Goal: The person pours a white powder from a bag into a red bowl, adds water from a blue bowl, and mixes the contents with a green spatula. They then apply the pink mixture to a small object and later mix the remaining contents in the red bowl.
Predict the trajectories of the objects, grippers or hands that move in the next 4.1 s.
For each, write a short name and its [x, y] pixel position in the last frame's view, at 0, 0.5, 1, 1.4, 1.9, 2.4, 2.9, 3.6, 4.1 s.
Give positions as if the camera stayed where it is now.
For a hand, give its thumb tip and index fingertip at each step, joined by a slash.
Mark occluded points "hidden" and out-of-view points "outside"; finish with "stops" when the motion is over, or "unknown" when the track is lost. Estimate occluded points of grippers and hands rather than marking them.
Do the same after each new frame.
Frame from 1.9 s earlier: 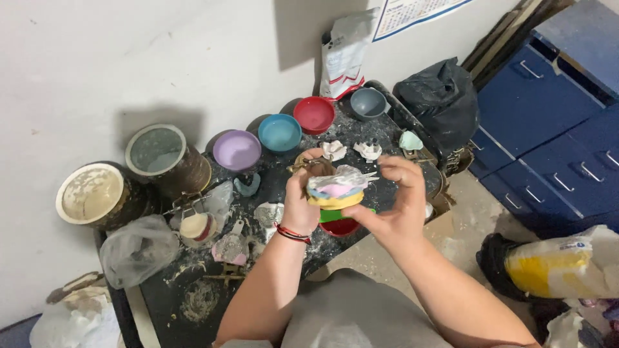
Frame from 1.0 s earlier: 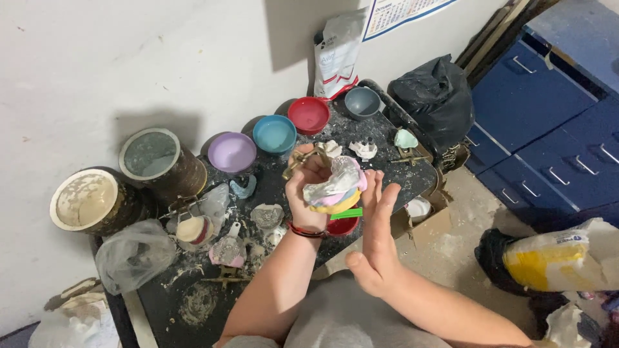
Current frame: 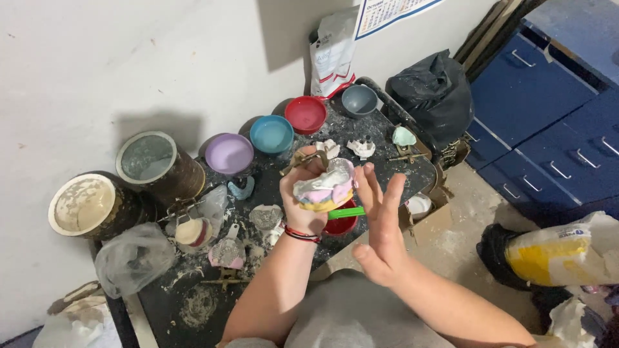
brass articulator with dental casts: [321, 182] [317, 173] [329, 165] [332, 162] [336, 164] [333, 164] [335, 169] stops
left hand: [302, 167]/[319, 156] [283, 170]/[277, 152] [305, 172]/[288, 159] [331, 181]/[291, 166] [331, 186]/[292, 168] [332, 188]/[290, 170] [310, 189]/[295, 167] [319, 191]/[286, 176] [317, 193]/[291, 176]
right hand: [359, 249]/[398, 175] [327, 248]/[378, 179] [345, 238]/[399, 170] [340, 238]/[397, 177] [405, 205]/[430, 150] [329, 228]/[389, 167] [380, 219]/[421, 145] [350, 227]/[407, 164] [371, 233]/[427, 158]

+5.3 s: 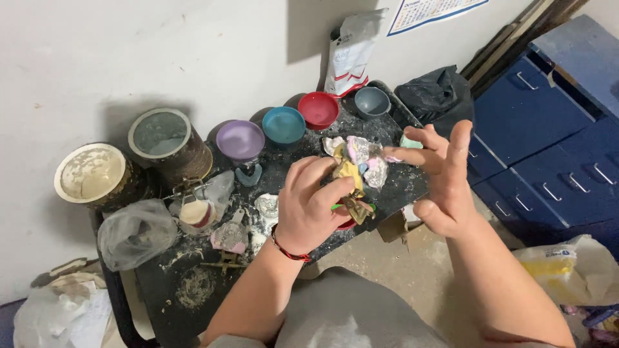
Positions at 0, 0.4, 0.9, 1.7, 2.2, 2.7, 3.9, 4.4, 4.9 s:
brass articulator with dental casts: [359, 171] [357, 170] [360, 168] [358, 167] [352, 175] [351, 178] [316, 194] [323, 194] [332, 186]
left hand: [365, 195]/[353, 180] [362, 192]/[358, 183] [356, 192]/[363, 183] [354, 193]/[359, 188] [352, 189]/[344, 189] [363, 199]/[333, 191] [279, 170]/[312, 149] [304, 167]/[336, 157] [302, 170]/[324, 155]
right hand: [420, 209]/[461, 123] [383, 214]/[432, 142] [426, 203]/[434, 133] [381, 241]/[373, 171] [431, 223]/[461, 151] [360, 258]/[412, 197] [416, 227]/[420, 159] [373, 256]/[402, 182] [381, 260]/[409, 186]

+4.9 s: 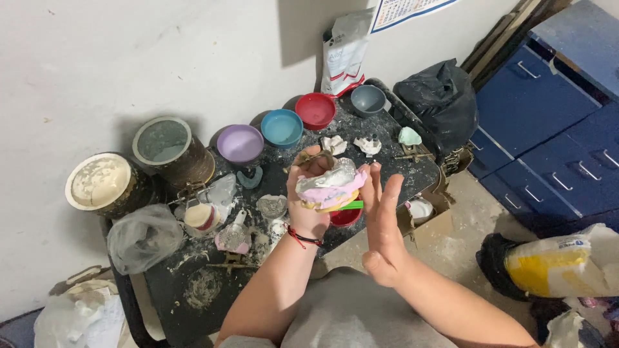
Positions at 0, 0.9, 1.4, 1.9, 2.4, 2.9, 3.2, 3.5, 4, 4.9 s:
brass articulator with dental casts: [326, 184] [334, 179] [329, 183] [337, 186] [333, 182] [335, 187] [332, 187] [333, 187] [337, 185] [335, 175]
left hand: [296, 169]/[317, 154] [303, 181]/[290, 159] [315, 177]/[308, 161] [296, 176]/[304, 158] [292, 178]/[293, 159] [297, 175]/[308, 161] [295, 175]/[305, 162] [296, 176]/[307, 161] [300, 177]/[302, 158] [310, 184]/[289, 162]
right hand: [370, 251]/[396, 179] [338, 245]/[391, 181] [379, 264]/[430, 200] [396, 264]/[457, 207] [380, 267]/[440, 208] [395, 258]/[451, 186] [373, 261]/[426, 206] [438, 232]/[465, 157] [422, 250]/[452, 174] [384, 246]/[440, 191]

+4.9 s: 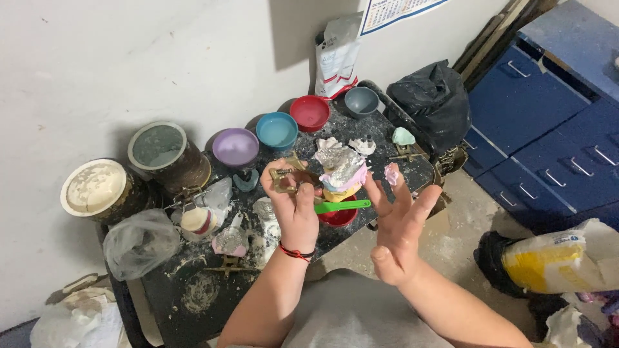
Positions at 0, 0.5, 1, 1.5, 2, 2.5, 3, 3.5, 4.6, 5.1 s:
brass articulator with dental casts: [330, 176] [331, 175] [338, 183] [339, 183] [340, 188] [336, 187] [329, 180] [326, 179] [313, 174] [310, 175]
left hand: [305, 185]/[284, 164] [337, 197]/[289, 159] [350, 206]/[330, 196] [341, 204]/[332, 200] [337, 204]/[327, 202] [333, 218]/[329, 199] [348, 215]/[302, 194] [343, 210]/[294, 195] [328, 198]/[270, 183] [329, 202]/[271, 185]
right hand: [379, 244]/[432, 189] [461, 207]/[483, 142] [416, 229]/[462, 165] [378, 270]/[393, 228] [420, 230]/[446, 162] [409, 232]/[428, 162] [419, 232]/[436, 146] [395, 246]/[404, 199] [344, 253]/[371, 191] [336, 239]/[355, 171]

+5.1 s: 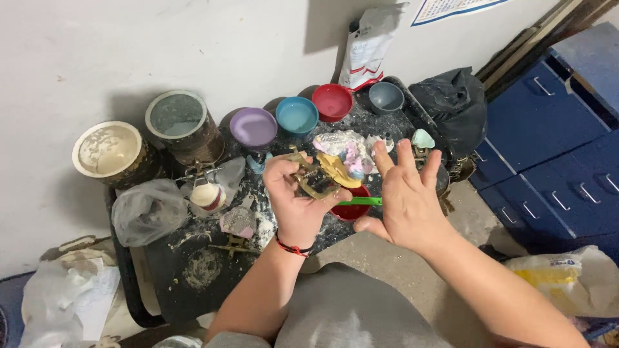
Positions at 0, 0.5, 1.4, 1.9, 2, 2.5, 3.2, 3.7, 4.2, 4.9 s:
brass articulator with dental casts: [336, 163] [335, 165] [185, 270] [182, 260] [184, 258] [183, 258] [176, 258] stops
left hand: [351, 193]/[294, 168] [344, 193]/[290, 169] [189, 288]/[150, 280] [182, 281]/[154, 274] [182, 280]/[155, 274] [194, 272]/[176, 253] [351, 216]/[362, 175] [357, 215]/[360, 174] [355, 219]/[361, 175] [361, 217]/[361, 173]
right hand: [353, 232]/[388, 165] [386, 244]/[425, 144] [372, 215]/[369, 191] [362, 228]/[364, 203] [364, 231]/[366, 206] [383, 240]/[377, 228] [384, 246]/[368, 228] [374, 241]/[372, 234] [365, 239]/[360, 233] [388, 249]/[378, 243]

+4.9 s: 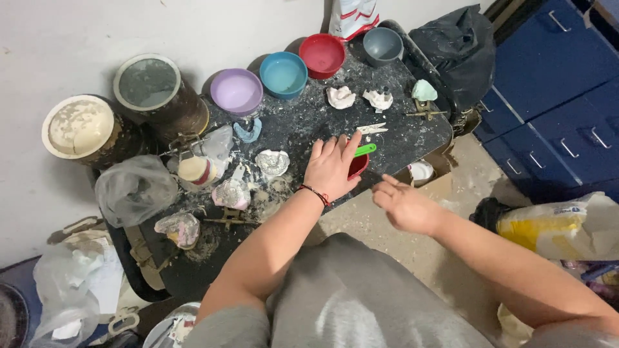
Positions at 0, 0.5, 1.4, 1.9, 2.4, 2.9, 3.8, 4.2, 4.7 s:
red mixing bowl: [356, 162] [340, 164] [355, 163] [356, 165] [355, 166] [342, 162] [404, 186] [481, 197] [539, 186]
green spatula: [364, 150] [350, 148] [368, 179] [358, 172] [390, 184] [373, 146] [417, 214] [511, 208] [526, 175]
left hand: [359, 179]/[357, 133] [319, 189]/[269, 138] [356, 178]/[353, 131] [365, 183]/[358, 133] [363, 180]/[358, 130] [329, 182]/[321, 156] [394, 157]/[413, 160] [486, 166]/[495, 169] [563, 187]/[566, 151]
right hand: [388, 210]/[378, 204] [374, 166]/[369, 155] [407, 202]/[386, 183] [365, 170]/[366, 182] [412, 186]/[415, 200] [374, 157]/[367, 162] [459, 220]/[452, 211] [574, 204]/[573, 204] [598, 196]/[591, 184]

